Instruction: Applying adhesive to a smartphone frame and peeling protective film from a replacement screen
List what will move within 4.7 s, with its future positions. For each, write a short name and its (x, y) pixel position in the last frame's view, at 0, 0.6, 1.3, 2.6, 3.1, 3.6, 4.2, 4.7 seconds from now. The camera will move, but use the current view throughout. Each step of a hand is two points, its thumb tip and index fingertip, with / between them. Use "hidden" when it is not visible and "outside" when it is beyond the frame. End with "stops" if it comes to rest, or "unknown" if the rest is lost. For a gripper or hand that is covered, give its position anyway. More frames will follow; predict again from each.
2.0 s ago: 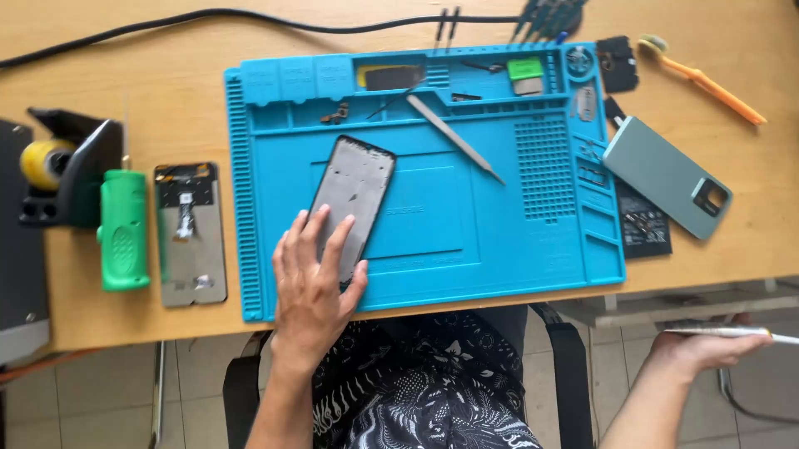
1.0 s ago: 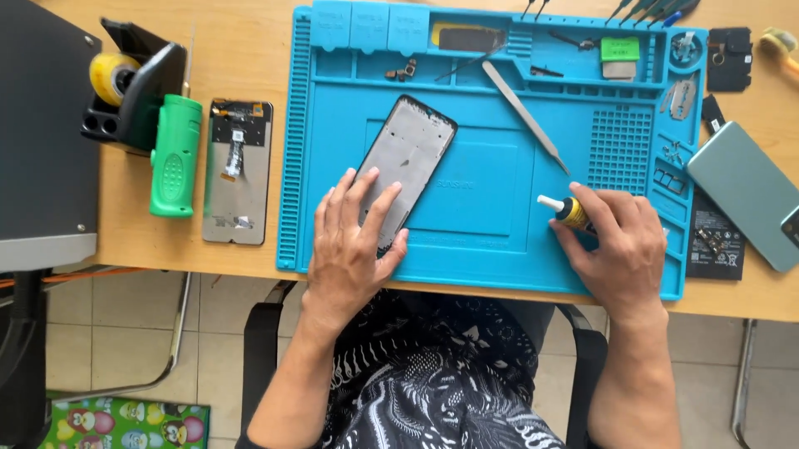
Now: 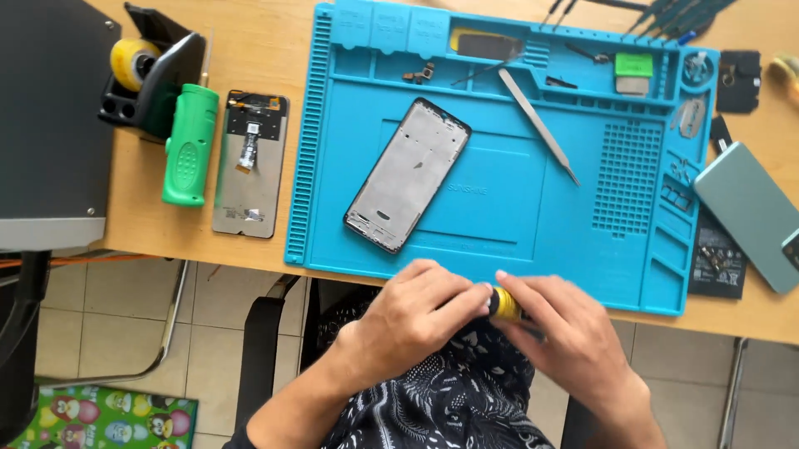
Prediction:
silver smartphone frame with black rim: (408, 175) (408, 175) (408, 175) (509, 250) (500, 261) stops
yellow T-7000 glue tube: (524, 312) (617, 398) (651, 349) (703, 318) (703, 314) (594, 368) (519, 223) (533, 221)
small white glue cap: (484, 302) (500, 350) (479, 310) (383, 232) stops
green rotary glue remover tool: (191, 145) (191, 145) (191, 145) (191, 145) (191, 145) (191, 145) (188, 153) (733, 379)
left hand: (489, 304)/(484, 294) (505, 361)/(499, 376) (468, 298)/(471, 311) (488, 261)/(510, 254) (494, 276)/(501, 271) (448, 268)/(467, 243) (201, 186)/(166, 146) (576, 259)/(549, 172)
right hand: (499, 317)/(501, 277) (576, 410)/(536, 369) (667, 358)/(598, 322) (734, 320)/(663, 284) (731, 315)/(660, 282) (556, 321)/(575, 301) (564, 232)/(579, 197) (747, 402)/(769, 336)

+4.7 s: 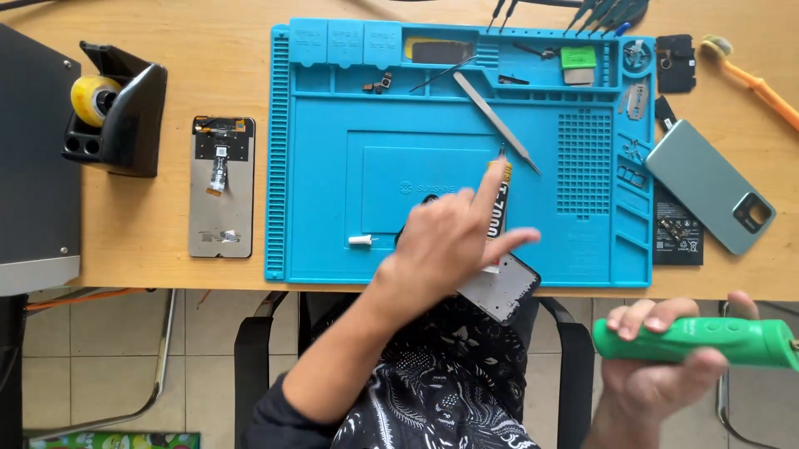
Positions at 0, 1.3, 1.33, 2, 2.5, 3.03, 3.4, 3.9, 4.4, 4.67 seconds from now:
yellow T-7000 glue tube: (498, 212) (512, 303) (512, 303) (496, 328) (495, 324) (495, 307) (500, 302) (496, 300) (488, 318) (486, 317)
green rotary glue remover tool: (697, 340) (620, 355) (623, 356) (615, 353) (617, 351) (614, 354) (610, 358) (614, 361) (606, 370) (611, 370)
left hand: (541, 244)/(508, 165) (502, 291)/(517, 258) (498, 289)/(518, 259) (502, 324)/(537, 320) (501, 326)/(539, 311) (520, 328)/(517, 283) (497, 301)/(502, 282) (485, 290)/(504, 271) (507, 351)/(524, 301) (505, 349)/(522, 299)
right hand: (709, 359)/(724, 296) (585, 356)/(617, 318) (584, 357)/(616, 318) (575, 364)/(610, 314) (575, 361)/(609, 312) (576, 360)/(607, 316) (573, 364)/(602, 318) (576, 369)/(606, 322) (570, 385)/(593, 331) (572, 384)/(597, 329)

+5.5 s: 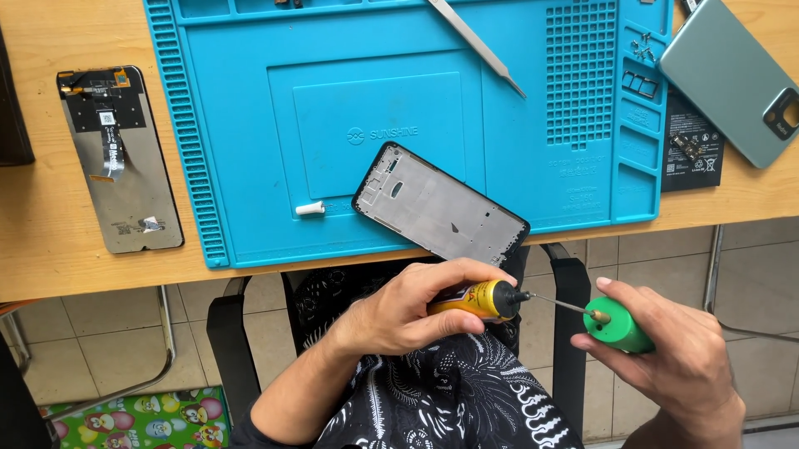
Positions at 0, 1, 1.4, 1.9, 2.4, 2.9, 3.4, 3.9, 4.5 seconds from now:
yellow T-7000 glue tube: (464, 302) (282, 121) (254, 142) (254, 142) (254, 142) (275, 129) (373, 305) (393, 310) (296, 254)
green rotary glue remover tool: (618, 327) (611, 304) (540, 307) (515, 319) (574, 301) (550, 304) (566, 297) (565, 301) (571, 299)
left hand: (480, 326)/(508, 280) (315, 139)/(289, 80) (443, 310)/(437, 300) (406, 334)/(402, 330) (216, 313)/(204, 349) (330, 150)/(307, 93) (413, 326)/(399, 260) (426, 329)/(421, 261) (353, 246)/(320, 196)
right hand: (578, 343)/(607, 284) (571, 322)/(599, 265) (511, 329)/(524, 270) (489, 345)/(494, 281) (544, 315)/(560, 263) (518, 325)/(535, 265) (525, 311)/(541, 249) (524, 311)/(543, 255) (531, 311)/(550, 255)

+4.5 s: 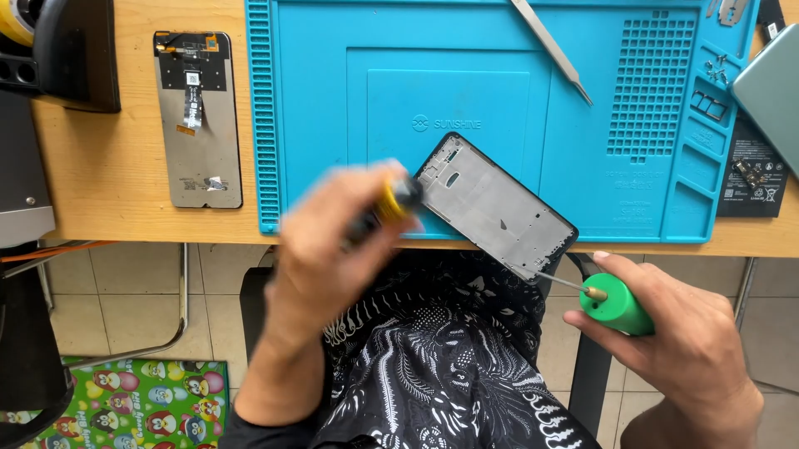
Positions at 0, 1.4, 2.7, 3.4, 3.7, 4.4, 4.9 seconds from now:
silver smartphone frame with black rim: (492, 207) (492, 207) (492, 207) (496, 208) (501, 209) (434, 282) (431, 274)
yellow T-7000 glue tube: (372, 217) (300, 159) (311, 105) (704, 161) (737, 167) (691, 146) (554, 107)
small white glue cap: hidden (100, 168) (357, 170) stops
green rotary glue remover tool: (617, 306) (631, 148) outside (32, 142) stops
left hand: (416, 222)/(396, 168) (108, 170)/(107, 158) (40, 120)/outside (482, 241)/(514, 242) (514, 234)/(522, 219) (437, 269)/(440, 271) (424, 262)/(431, 269)
right hand: (570, 315)/(599, 261) (584, 174)/(621, 108) (309, 119)/(308, 88) (785, 155)/(721, 145) outside/(735, 155) (751, 139)/(682, 118) (549, 106)/(499, 119)

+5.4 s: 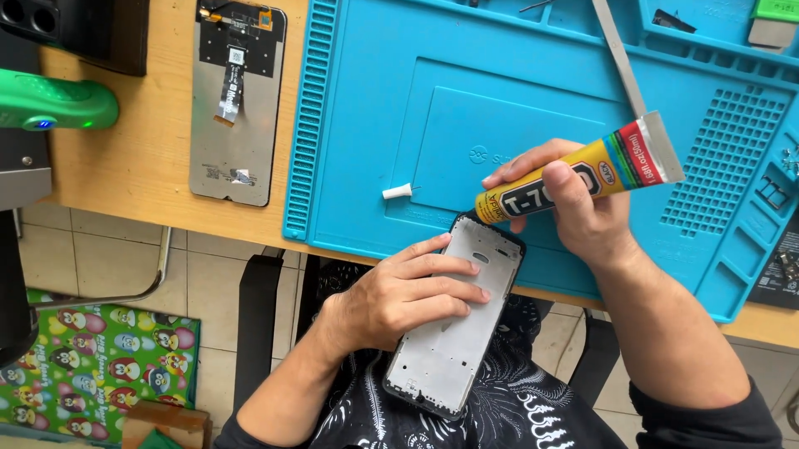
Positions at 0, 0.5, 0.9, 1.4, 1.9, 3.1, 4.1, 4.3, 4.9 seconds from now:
yellow T-7000 glue tube: (574, 178) (571, 178) (576, 183) (584, 194) (593, 206) (594, 208) (615, 213) (620, 215) (631, 223)
left hand: (453, 307)/(464, 309) (452, 305)/(459, 310) (454, 309)/(465, 311) (461, 309)/(467, 312) (465, 309)/(465, 314) (467, 311)/(466, 315) stops
right hand: (547, 164)/(507, 178) (541, 163)/(502, 178) (546, 169)/(507, 179) (553, 181)/(517, 183) (565, 192)/(528, 191) (561, 195)/(525, 192) (584, 197)/(545, 199) (589, 199)/(549, 201) (603, 206)/(561, 207)

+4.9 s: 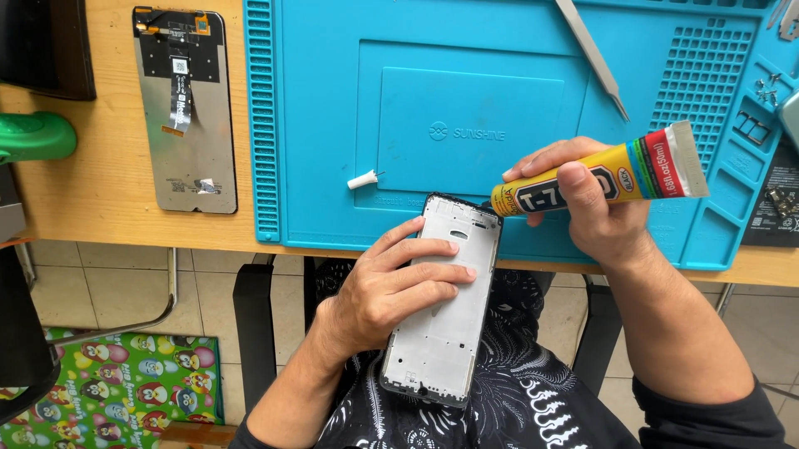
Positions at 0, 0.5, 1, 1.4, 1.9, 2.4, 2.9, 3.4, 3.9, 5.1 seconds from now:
silver smartphone frame with black rim: (442, 301) (443, 300) (444, 301) (474, 310) (495, 281) (496, 281) (496, 282) (534, 253) (535, 243) (540, 243)
yellow T-7000 glue tube: (595, 180) (608, 185) (622, 192) (605, 229) (672, 188) (612, 199) (604, 200) (716, 202) (621, 171) (614, 171)
left hand: (446, 287)/(445, 294) (446, 288)/(444, 294) (447, 288)/(447, 294) (479, 296)/(468, 310) (496, 274)/(496, 276) (487, 272)/(496, 272) (488, 272)/(496, 272) (541, 260)/(540, 251) (541, 249)/(544, 238) (543, 250)/(546, 242)
right hand: (566, 166)/(529, 174) (582, 169)/(541, 178) (593, 175)/(554, 185) (554, 209)/(542, 208) (654, 177)/(603, 164) (578, 186)/(545, 173) (567, 185)/(538, 173) (707, 193)/(676, 153) (565, 164)/(542, 157) (557, 160)/(536, 155)

